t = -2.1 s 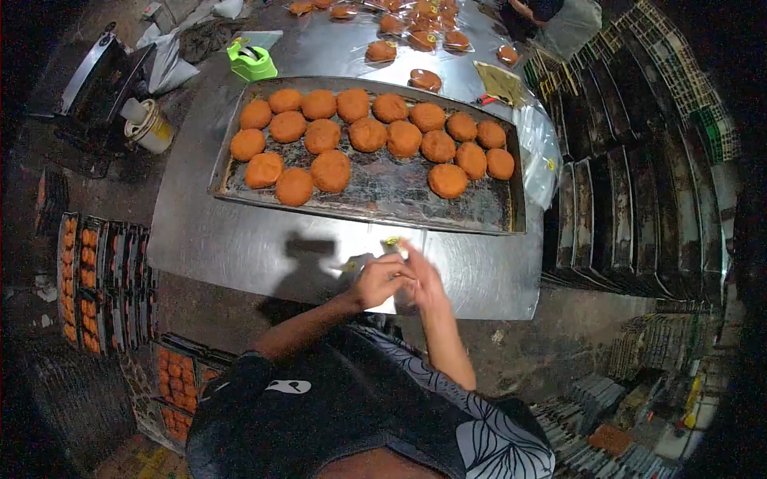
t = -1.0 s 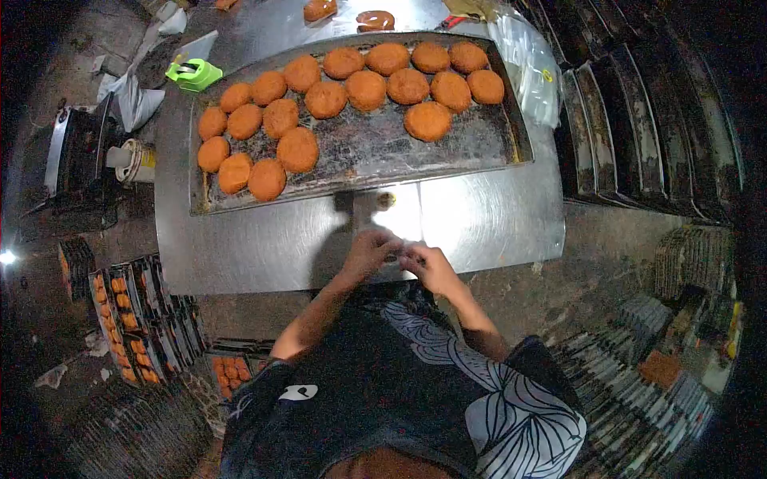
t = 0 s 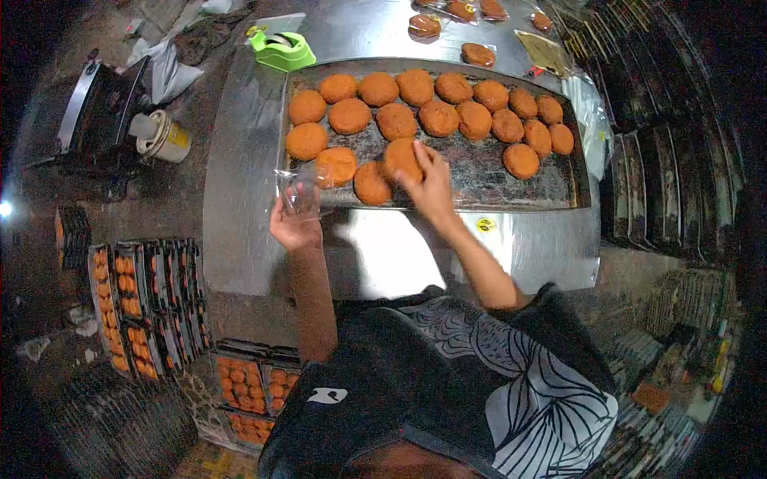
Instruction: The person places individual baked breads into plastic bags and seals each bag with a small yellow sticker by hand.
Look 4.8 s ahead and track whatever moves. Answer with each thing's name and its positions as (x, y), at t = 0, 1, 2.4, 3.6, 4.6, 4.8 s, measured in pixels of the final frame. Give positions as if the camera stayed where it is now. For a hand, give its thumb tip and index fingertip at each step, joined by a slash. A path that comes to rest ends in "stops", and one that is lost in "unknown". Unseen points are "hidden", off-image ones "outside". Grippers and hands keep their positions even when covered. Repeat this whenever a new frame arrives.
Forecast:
round brown bread: (404, 160) (471, 169) hidden hidden hidden hidden
round brown bread: (537, 138) (537, 138) (537, 138) (406, 192) hidden hidden
clear bag with yellow label: (300, 194) (489, 155) hidden hidden hidden hidden
clear bag with yellow label: hidden hidden (504, 172) (431, 186) hidden hidden
left hand: (279, 197)/(284, 190) (480, 187)/(485, 181) (497, 203)/(499, 194) (448, 204)/(459, 193) (511, 275)/(506, 270) (523, 267)/(515, 263)
right hand: (394, 185)/(409, 148) (502, 186)/(559, 167) (547, 203)/(525, 184) (468, 220)/(501, 190) (514, 277)/(510, 282) (527, 253)/(516, 247)

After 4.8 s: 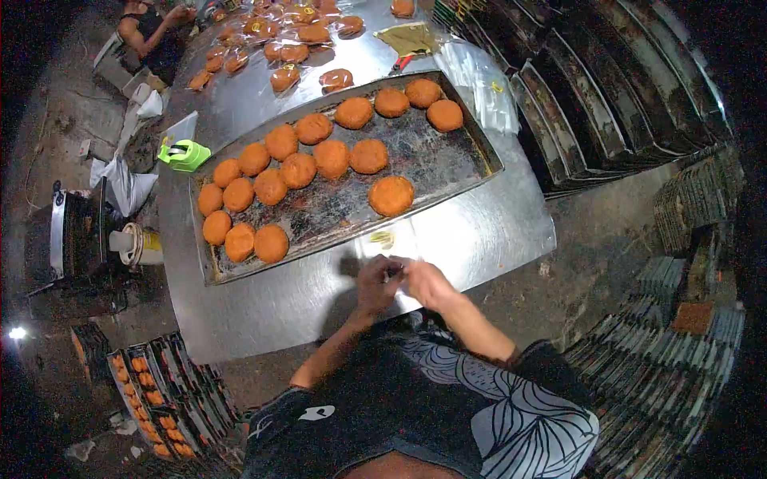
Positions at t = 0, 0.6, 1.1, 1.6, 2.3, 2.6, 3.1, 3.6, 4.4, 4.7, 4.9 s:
round brown bread: (369, 156) (348, 153) (251, 283) (305, 275) (305, 268) (336, 94) hidden hidden hidden hidden hidden
round brown bread: (391, 195) (391, 195) (391, 195) (391, 195) (391, 195) (391, 195) (391, 195) (391, 195) (284, 255) (337, 216) (271, 55)
clear bag with yellow label: (383, 254) (238, 288) (230, 271) (278, 245) (306, 263) (333, 111) hidden hidden hidden hidden hidden
clear bag with yellow label: hidden hidden hidden hidden hidden hidden (403, 272) (315, 261) (268, 259) (333, 211) (271, 55)
left hand: (406, 273)/(399, 272) (222, 291)/(226, 281) (245, 285)/(258, 261) (280, 267)/(293, 244) (303, 278)/(328, 264) (390, 299)/(389, 291) (415, 291)/(412, 291) (324, 266)/(324, 253) (284, 265)/(297, 243) (380, 287)/(378, 274) (398, 296)/(396, 288)
right hand: (411, 257)/(400, 255) (348, 167)/(354, 147) (275, 292)/(275, 266) (310, 287)/(322, 255) (330, 289)/(348, 248) (354, 180)/(361, 157) (425, 294)/(423, 289) (356, 264)/(350, 245) (295, 286)/(313, 225) (328, 202)/(334, 170) (331, 228)/(338, 187)

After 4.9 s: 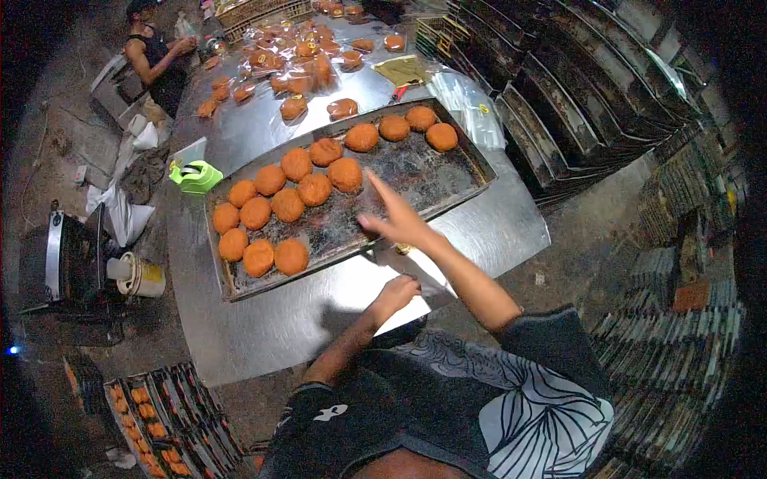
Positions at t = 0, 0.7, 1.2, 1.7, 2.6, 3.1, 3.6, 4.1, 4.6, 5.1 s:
round brown bread: (421, 117) (421, 117) (414, 122) (334, 240) (355, 304) (362, 307) hidden hidden hidden hidden
clear bag with yellow label: hidden (421, 200) (309, 243) (293, 240) (360, 306) (370, 305) hidden hidden hidden hidden
clear bag with yellow label: hidden hidden hidden hidden hidden hidden (427, 261) (419, 257) (211, 308) (178, 320)
left hand: (418, 295)/(415, 288) (427, 242)/(418, 233) (299, 242)/(299, 238) (298, 253)/(294, 237) (398, 295)/(385, 283) (382, 313)/(351, 297) (420, 288)/(417, 282) (439, 275)/(435, 275) (218, 308)/(218, 301) (180, 323)/(182, 314)
right hand: (370, 219)/(374, 184) (449, 208)/(429, 203) (405, 133)/(409, 118) (354, 267)/(346, 230) (408, 255)/(407, 249) (378, 293)/(383, 291) (420, 277)/(414, 273) (443, 273)/(447, 278) (228, 242)/(217, 236) (233, 235)/(232, 216)

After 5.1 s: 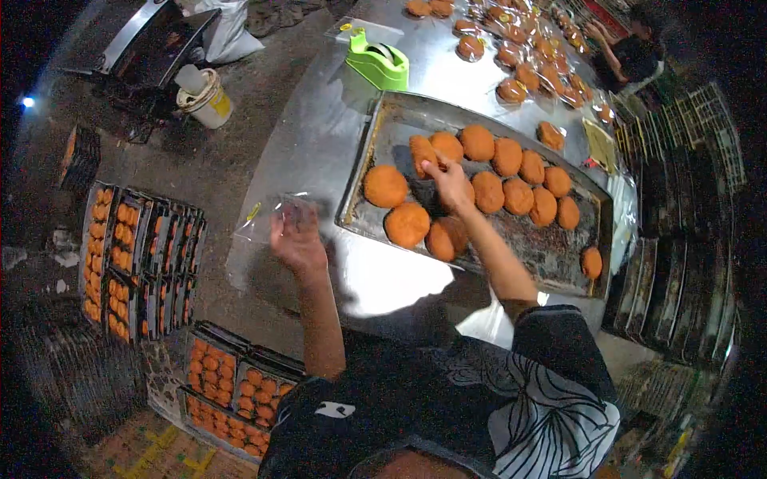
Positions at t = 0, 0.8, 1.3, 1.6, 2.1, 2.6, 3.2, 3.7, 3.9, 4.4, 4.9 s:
round brown bread: (422, 156) (508, 269) hidden hidden hidden hidden hidden hidden hidden hidden hidden
round brown bread: (446, 238) (446, 238) (446, 238) (446, 238) (446, 238) (486, 284) (682, 194) hidden hidden hidden hidden
round brown bread: (487, 192) (487, 192) (487, 192) (487, 192) (487, 192) (487, 192) (487, 192) (487, 192) (487, 192) (497, 188) (519, 265)
clear bag with yellow label: (278, 219) (541, 276) hidden hidden hidden hidden hidden hidden hidden hidden hidden
clear bag with yellow label: hidden hidden (563, 344) (585, 361) (458, 286) (493, 259) (682, 194) hidden hidden hidden hidden
clear bag with yellow label: hidden hidden hidden hidden hidden hidden hidden (530, 336) (543, 305) (398, 231) (508, 231)
left hand: (276, 223)/(278, 208) (521, 322)/(525, 313) (512, 330)/(512, 327) (535, 355)/(528, 352) (420, 266)/(428, 259) (460, 265)/(473, 247) (511, 347)/(509, 343) (531, 352)/(529, 348) (541, 338)/(541, 334) (391, 231)/(400, 224) (502, 260)/(498, 236)
right hand: (421, 177)/(429, 154) (550, 241)/(550, 232) (522, 359)/(519, 351) (534, 354)/(531, 354) (479, 262)/(486, 255) (493, 288)/(520, 251) (587, 294)/(592, 279) (539, 355)/(535, 353) (560, 316)/(550, 307) (488, 202)/(501, 184) (516, 289)/(564, 262)

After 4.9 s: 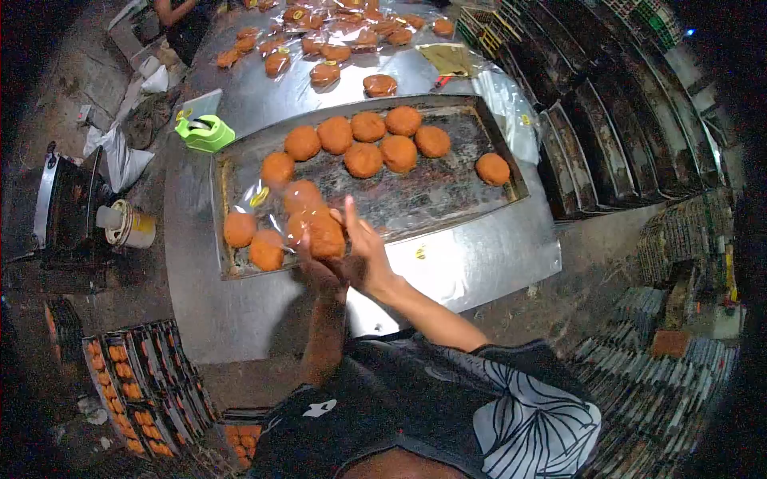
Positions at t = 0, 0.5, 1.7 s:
round brown bread: (316, 234) (321, 249) hidden
clear bag with yellow label: (285, 213) (327, 249) hidden
left hand: (302, 239)/(307, 217) (329, 264)/(346, 244) (444, 275)/(437, 266)
right hand: (333, 256)/(349, 204) (366, 265)/(381, 228) (466, 235)/(443, 228)

